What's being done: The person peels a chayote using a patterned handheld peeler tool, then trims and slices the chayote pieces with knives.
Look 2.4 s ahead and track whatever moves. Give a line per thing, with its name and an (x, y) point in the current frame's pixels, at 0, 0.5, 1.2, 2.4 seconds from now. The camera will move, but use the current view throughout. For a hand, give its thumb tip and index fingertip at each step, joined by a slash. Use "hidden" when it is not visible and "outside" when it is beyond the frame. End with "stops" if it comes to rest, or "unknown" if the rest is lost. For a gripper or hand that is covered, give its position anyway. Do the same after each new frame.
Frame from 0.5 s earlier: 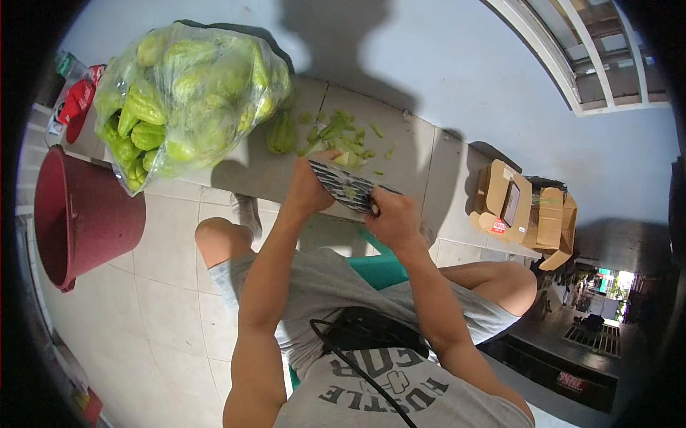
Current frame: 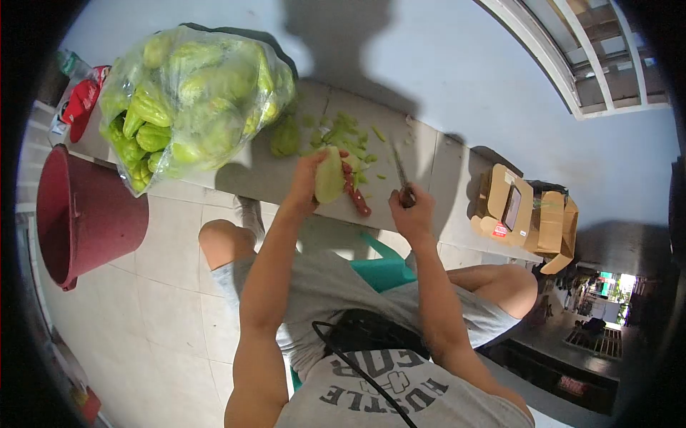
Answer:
patterned-blade knife with dark handle: (402, 177) (388, 174) (379, 186) (392, 179)
peeled pale green chayote: (329, 177) (322, 164) (322, 151) (61, 210)
left hand: (327, 156)/(344, 154) (305, 141)/(323, 143) (314, 150)/(312, 141) (49, 211)/(53, 197)
right hand: (393, 198)/(397, 197) (390, 205)/(396, 207) (381, 215)/(388, 215) (388, 206)/(395, 202)

